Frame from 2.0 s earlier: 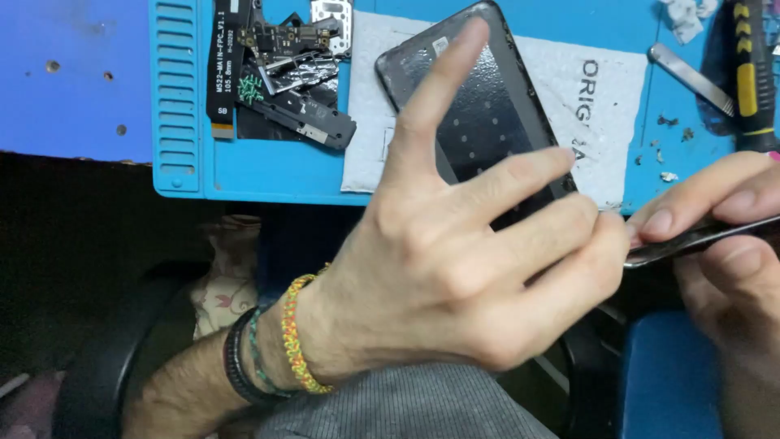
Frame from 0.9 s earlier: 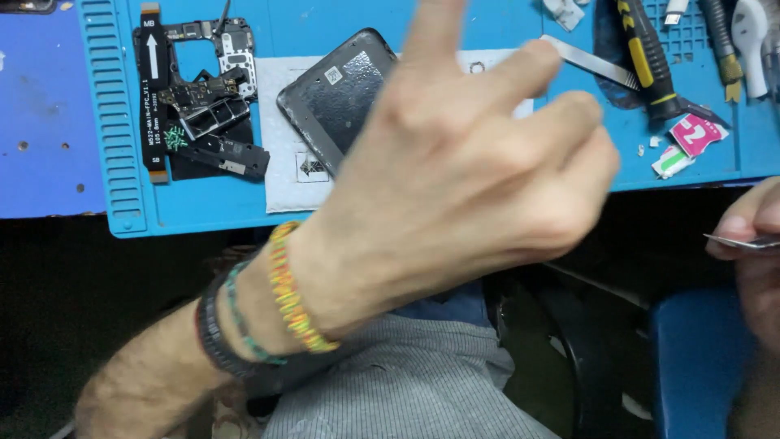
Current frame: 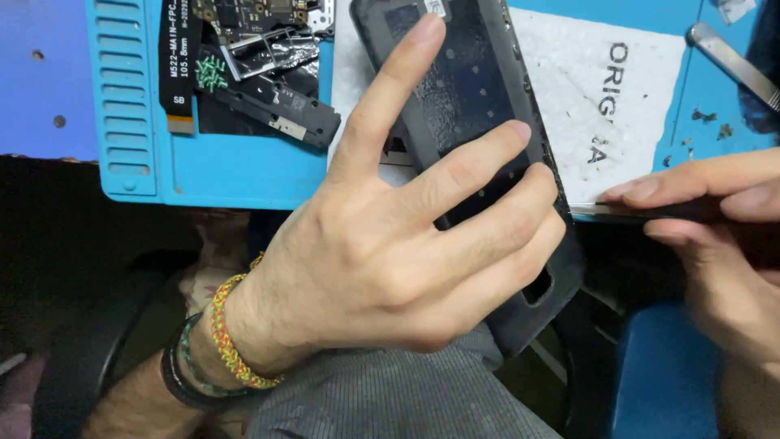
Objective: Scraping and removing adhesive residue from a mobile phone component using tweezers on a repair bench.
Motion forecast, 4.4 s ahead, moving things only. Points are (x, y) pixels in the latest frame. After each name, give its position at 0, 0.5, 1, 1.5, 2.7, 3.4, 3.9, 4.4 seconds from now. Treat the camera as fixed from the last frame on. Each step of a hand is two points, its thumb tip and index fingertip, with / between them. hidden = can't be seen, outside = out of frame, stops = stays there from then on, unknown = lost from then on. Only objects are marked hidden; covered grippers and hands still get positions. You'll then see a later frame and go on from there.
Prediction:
black curved-tip tweezers: (689, 213) (684, 218) (676, 215) (690, 254) (685, 234) (694, 236) (675, 244) (697, 235)
left hand: (549, 215)/(536, 212) (534, 209)/(525, 206) (537, 214)/(522, 210) (530, 211)/(518, 211) (522, 206)/(510, 211) stops
right hand: (659, 205)/(650, 203) (663, 213)/(643, 205) (660, 199)/(634, 206) (677, 241)/(651, 243) (672, 229)/(663, 241) (690, 235)/(671, 218) (658, 265)/(696, 259) (691, 228)/(674, 223)

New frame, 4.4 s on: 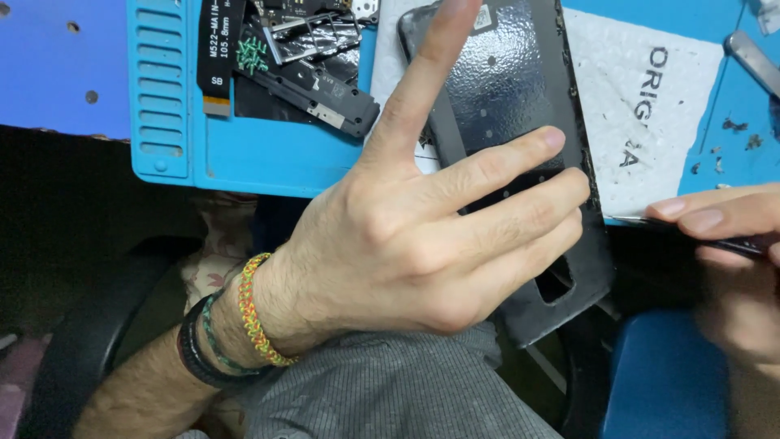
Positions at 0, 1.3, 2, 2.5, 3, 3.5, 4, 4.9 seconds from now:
right hand: (712, 233)/(693, 228) (702, 222)/(673, 243) (693, 222)/(702, 241) (679, 227)/(708, 241) (685, 223)/(703, 239) (690, 224)/(700, 236) (689, 226)/(727, 247) (700, 212)/(679, 231)

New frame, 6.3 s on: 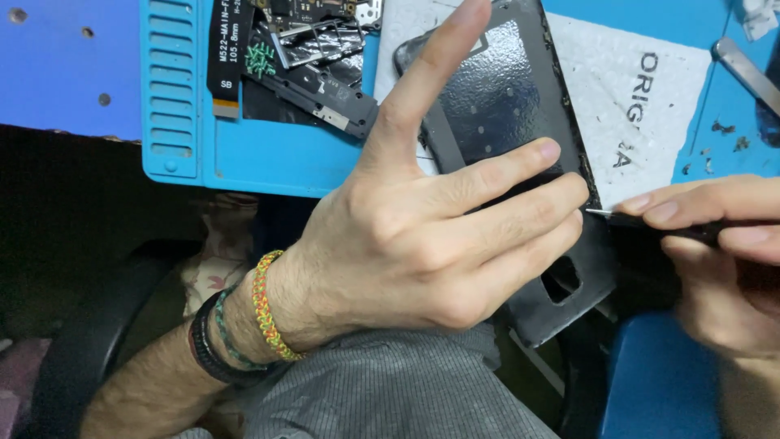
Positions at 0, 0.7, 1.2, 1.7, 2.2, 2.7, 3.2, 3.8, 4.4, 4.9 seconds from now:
left hand: (580, 197)/(555, 207) (585, 199)/(565, 207) (586, 201)/(568, 206) (589, 205)/(573, 212) (593, 206)/(575, 209) (587, 205)/(565, 211) (586, 204)/(562, 212) (572, 206)/(546, 219) (570, 196)/(528, 225) (564, 197)/(528, 228)
right hand: (681, 222)/(692, 230) (677, 215)/(662, 223) (678, 218)/(659, 225) (685, 224)/(668, 218) (680, 222)/(661, 220) (687, 211)/(695, 227) (678, 207)/(699, 225) (676, 202)/(665, 215) (675, 202)/(687, 231) (675, 202)/(665, 220)

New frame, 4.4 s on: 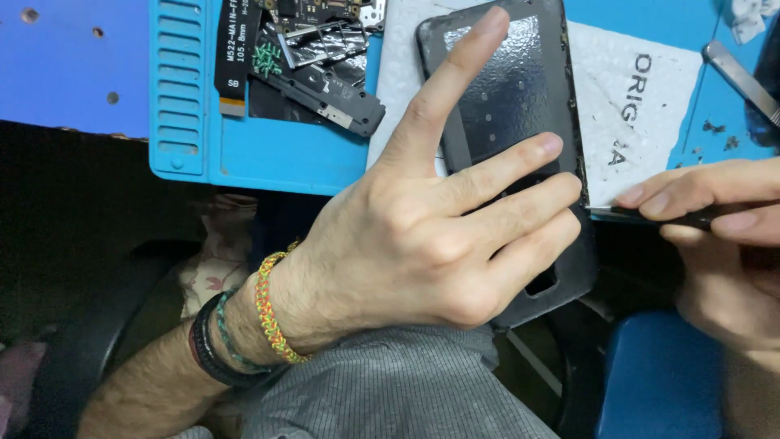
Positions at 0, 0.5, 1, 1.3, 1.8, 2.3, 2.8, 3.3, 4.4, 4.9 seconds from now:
black curved-tip tweezers: (696, 218) (696, 222) (701, 221) (695, 225) (696, 226) (691, 223) (712, 224) (687, 232) (695, 247) (710, 313)
left hand: (566, 188)/(526, 219) (561, 190)/(526, 222) (562, 191)/(526, 222) (563, 188)/(529, 224) (561, 192)/(525, 226) (568, 198)/(533, 226) (562, 196)/(532, 223) (565, 194)/(530, 223) (567, 199)/(546, 219) (566, 206)/(538, 226)
right hand: (668, 201)/(679, 228) (668, 201)/(658, 218) (666, 201)/(673, 228) (666, 205)/(661, 224) (671, 210)/(665, 226) (656, 207)/(651, 220) (705, 222)/(691, 210) (665, 224)/(659, 228) (683, 243)/(666, 244) (695, 295)/(671, 299)

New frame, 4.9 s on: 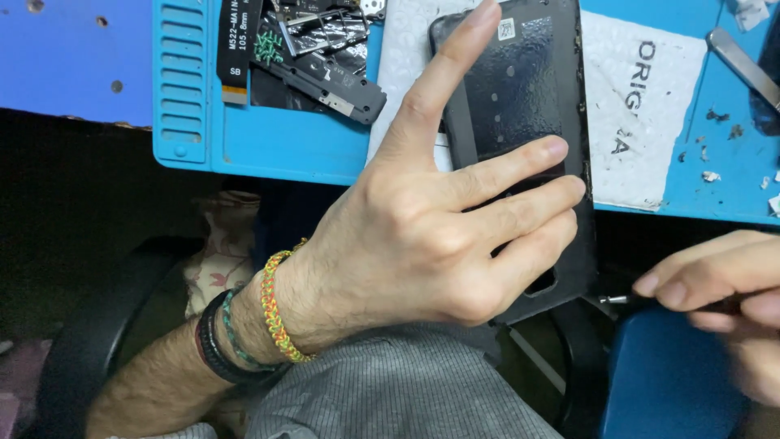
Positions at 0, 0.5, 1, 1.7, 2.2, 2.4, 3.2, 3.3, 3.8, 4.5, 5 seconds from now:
black phone back cover: (520, 152) (531, 129) (543, 125) (543, 125) (543, 125) (543, 125) (528, 141) (517, 138) (502, 127) (493, 131) (493, 134)
black curved-tip tweezers: (717, 305) (763, 212) outside outside outside outside (734, 185) (728, 183) (705, 189) (704, 178) (697, 175)
left hand: (571, 188)/(542, 211) (584, 411)/(603, 170) outside/(745, 255) outside outside outside (588, 171)/(566, 177) (573, 163)/(557, 174) (534, 170)/(535, 171) (500, 172)/(517, 174) (509, 164)/(515, 179)
right hand: (702, 286)/(677, 290) (775, 212)/(734, 178) outside outside outside/(776, 271) outside/(759, 255) (677, 180)/(722, 155) (690, 175)/(747, 125) (701, 186)/(662, 184) (703, 179)/(669, 180) (697, 173)/(664, 173)

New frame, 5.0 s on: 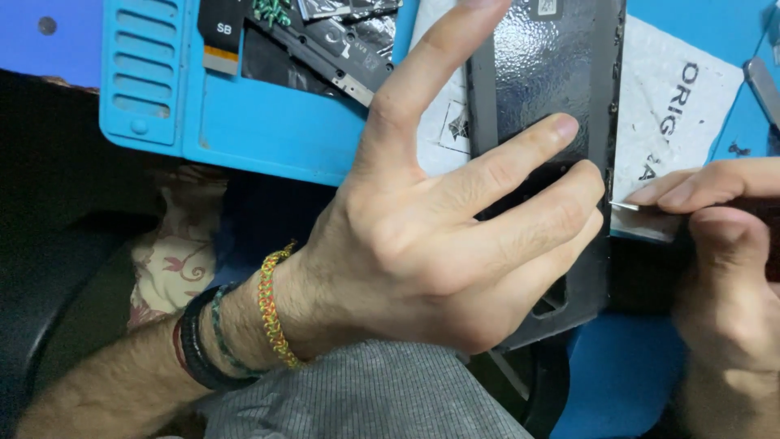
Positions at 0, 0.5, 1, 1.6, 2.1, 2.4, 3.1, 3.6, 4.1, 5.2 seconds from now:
black phone back cover: (539, 149) (548, 148) (554, 150) (553, 149) (555, 151) stops
black curved-tip tweezers: (719, 209) (728, 207) (728, 211) (728, 204) (728, 206) (736, 203) (724, 210) (737, 204) (730, 208) (732, 193)
left hand: (581, 196)/(558, 203) (612, 195)/(569, 202) (623, 191)/(577, 199) (621, 193)/(583, 199) (625, 195)/(577, 202) (625, 194)/(581, 202) (622, 195)/(569, 210) (615, 203)/(578, 208) (626, 199)/(572, 211) (627, 201)/(572, 213)
right hand: (725, 208)/(679, 200) (721, 196)/(681, 191) (715, 202)/(680, 196) (719, 201)/(681, 194) (716, 196)/(679, 191) (723, 194)/(686, 186) (710, 199)/(673, 196) (732, 199)/(687, 195) (719, 203)/(681, 194) (742, 195)/(699, 178)

